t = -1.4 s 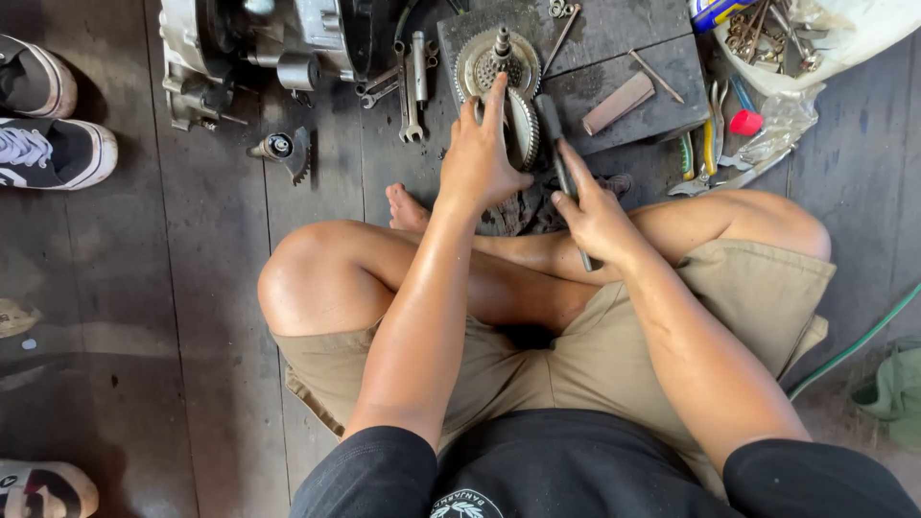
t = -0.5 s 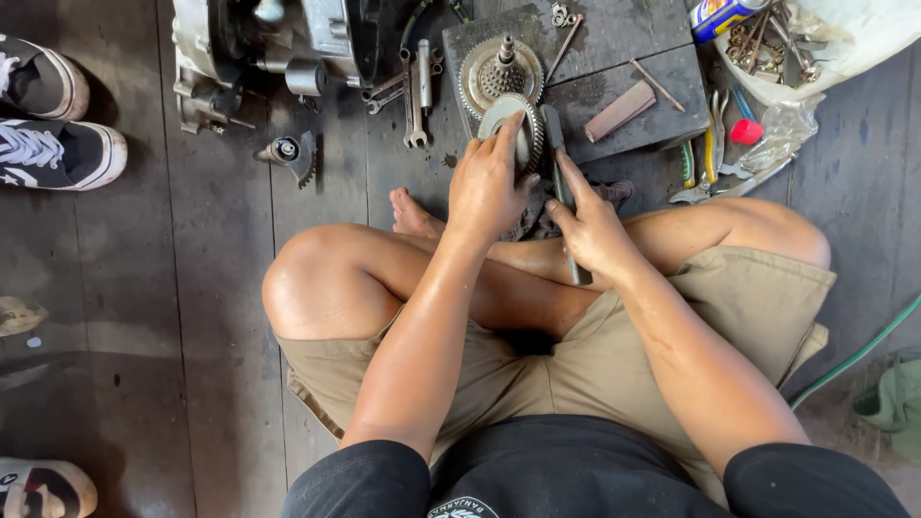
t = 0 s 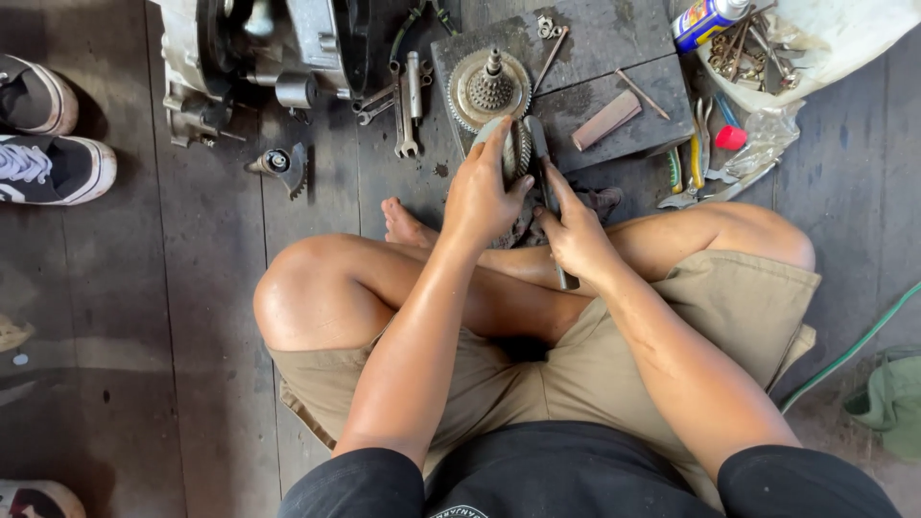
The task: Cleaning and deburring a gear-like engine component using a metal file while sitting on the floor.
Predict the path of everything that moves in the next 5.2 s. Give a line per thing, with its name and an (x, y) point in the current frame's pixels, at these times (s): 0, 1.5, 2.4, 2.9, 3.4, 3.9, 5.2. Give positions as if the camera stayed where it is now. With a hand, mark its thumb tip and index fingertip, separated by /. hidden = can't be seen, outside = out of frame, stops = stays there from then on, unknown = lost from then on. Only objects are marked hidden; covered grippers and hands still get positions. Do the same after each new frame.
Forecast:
left hand: (531, 179)/(507, 118) (544, 164)/(507, 112) (513, 194)/(502, 111) (527, 187)/(498, 108) (519, 182)/(511, 111) stops

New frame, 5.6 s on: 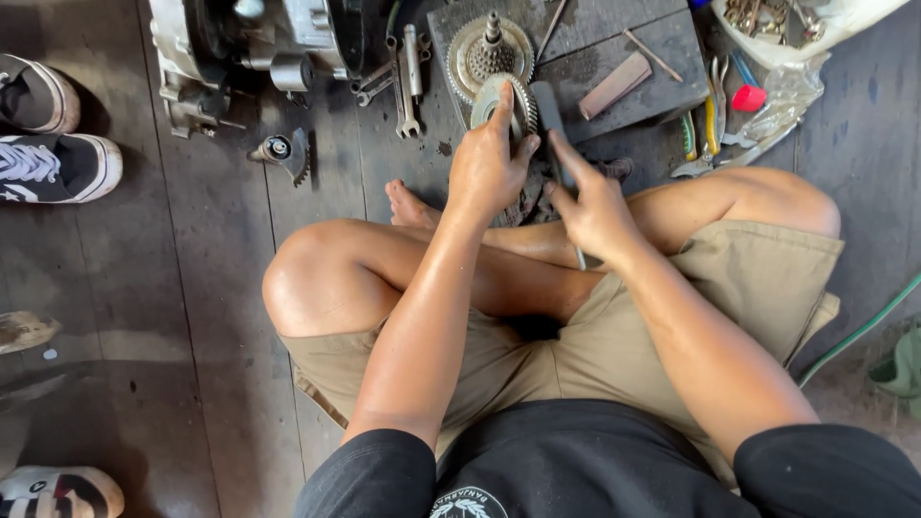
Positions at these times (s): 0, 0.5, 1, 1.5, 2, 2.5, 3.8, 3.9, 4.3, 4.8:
long flat wire brush: (564, 173) (560, 176) (550, 173) (562, 174) (564, 164) (551, 155) (567, 172) (567, 167) stops
left hand: (527, 145)/(503, 85) (546, 138)/(498, 96) (543, 119)/(492, 78) (533, 137)/(503, 80) (532, 136)/(509, 86) (525, 137)/(506, 88) (529, 124)/(494, 84) (532, 121)/(497, 86) (536, 122)/(499, 86) (540, 151)/(502, 80)
right hand: (557, 194)/(556, 133) (547, 195)/(552, 151) (540, 192)/(544, 137) (550, 180)/(547, 124) (558, 167)/(556, 116) (549, 160)/(550, 109) (559, 193)/(557, 138) (551, 186)/(554, 128) (552, 179)/(554, 124) (557, 174)/(558, 116)

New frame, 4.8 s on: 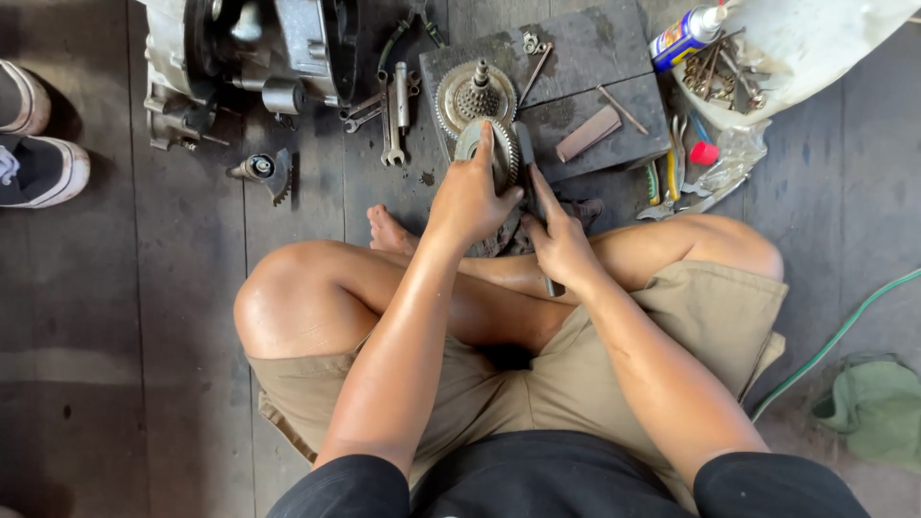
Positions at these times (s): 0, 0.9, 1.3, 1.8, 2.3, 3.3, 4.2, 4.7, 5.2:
left hand: (516, 194)/(482, 128) (517, 169)/(483, 124) (517, 164)/(480, 129) (513, 155)/(467, 120) (512, 166)/(474, 115) (507, 169)/(479, 118) (521, 175)/(495, 124) (523, 175)/(500, 142) (495, 182)/(470, 131)
right hand: (531, 216)/(532, 163) (526, 231)/(527, 168) (523, 217)/(537, 171) (522, 218)/(536, 168) (527, 221)/(536, 169) (533, 228)/(539, 167) (611, 415)/(584, 382) unknown

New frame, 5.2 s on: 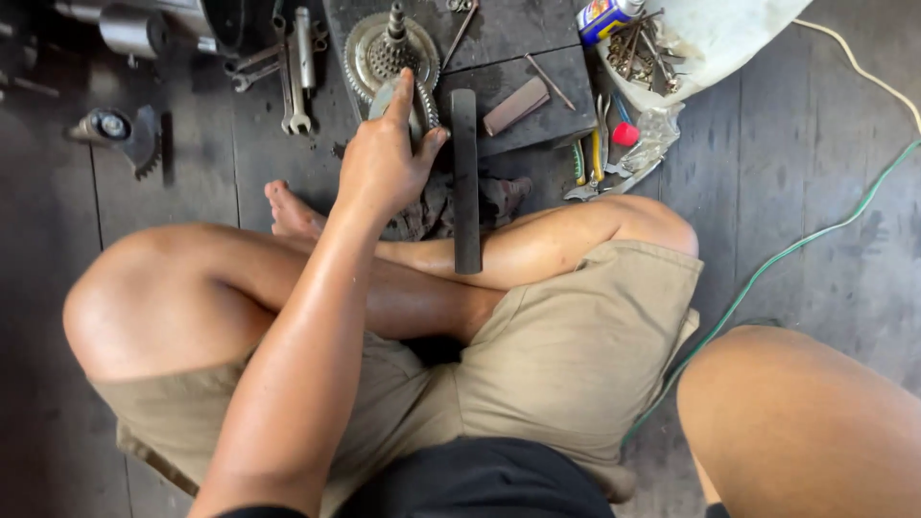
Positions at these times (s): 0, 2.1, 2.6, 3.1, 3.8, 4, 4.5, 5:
round metal gear with shaft: (406, 112) (578, 294) (426, 188) (424, 164) (425, 171) (419, 174) (407, 178) (452, 207)
long flat wire brush: (466, 181) (466, 181) (476, 222) (477, 209) (466, 222) (487, 209) (529, 180) (514, 185)
left hand: (432, 139)/(401, 75) (512, 341)/(507, 264) (457, 223)/(429, 166) (441, 225)/(412, 145) (458, 188)/(412, 123) (433, 173)/(401, 125) (368, 151)/(371, 121) (420, 180)/(438, 156)
right hand: (434, 32)/(441, 25) outside (458, 274)/(493, 209) (470, 244)/(486, 191) (464, 256)/(474, 201) (480, 250)/(493, 195) (521, 218)/(547, 166) (492, 219)/(508, 191)

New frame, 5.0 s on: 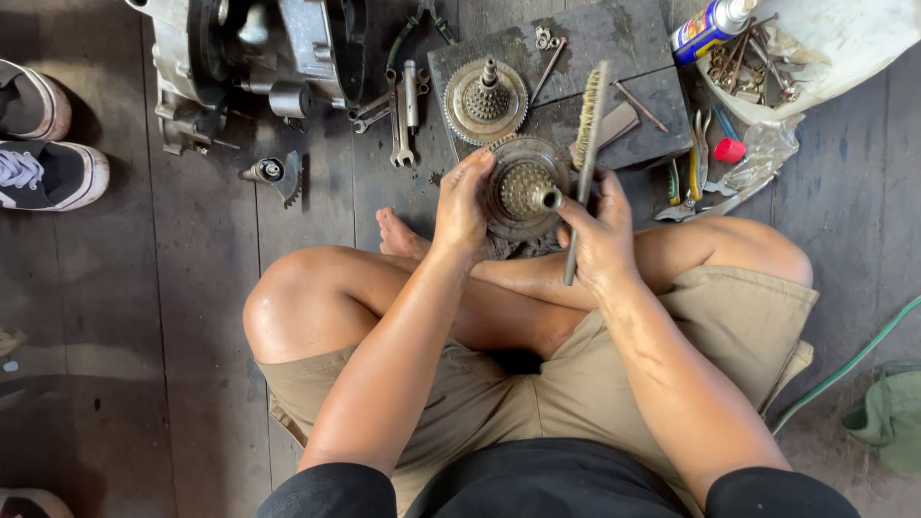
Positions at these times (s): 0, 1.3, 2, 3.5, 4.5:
round metal gear with shaft: (522, 189) (510, 168) stops
long flat wire brush: (584, 173) (560, 209) (548, 173) (558, 208) (543, 182)
left hand: (494, 161)/(511, 144) (524, 180)/(506, 148) (522, 186)/(506, 153) (514, 195)/(509, 164) (512, 194)/(494, 173)
right hand: (558, 199)/(576, 176) (555, 233)/(556, 186) (542, 206)/(546, 162) (546, 234)/(551, 191) (543, 209)/(536, 166)

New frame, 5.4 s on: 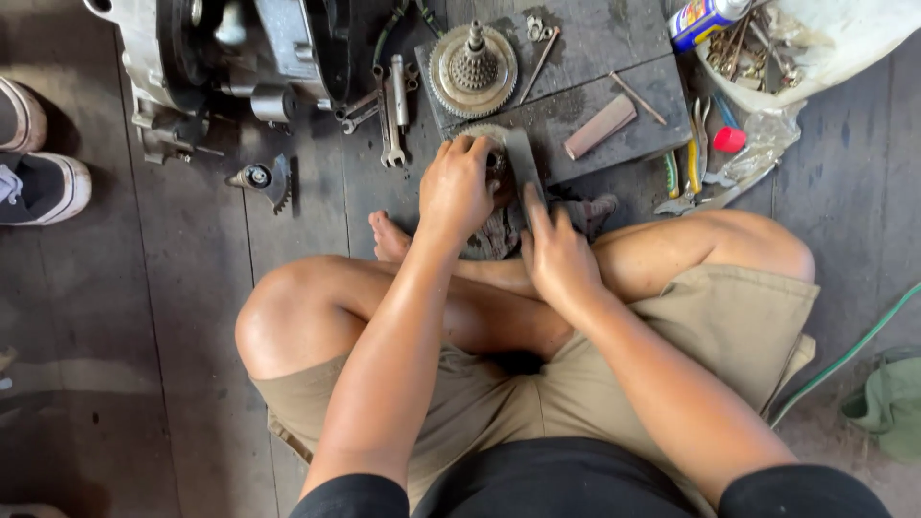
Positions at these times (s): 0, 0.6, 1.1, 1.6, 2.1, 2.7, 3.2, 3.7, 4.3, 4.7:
long flat wire brush: (534, 206) (524, 164) (529, 153) (529, 213) (527, 215) (522, 219) (556, 206) (545, 211) (542, 193) (543, 199)
right hand: (530, 230)/(527, 183) (528, 196)/(523, 150) (525, 186)/(525, 138) (522, 225)/(530, 177) (516, 233)/(532, 190) (512, 226)/(525, 184) (545, 219)/(548, 164) (535, 227)/(544, 170) (531, 212)/(540, 154) (539, 216)/(541, 155)

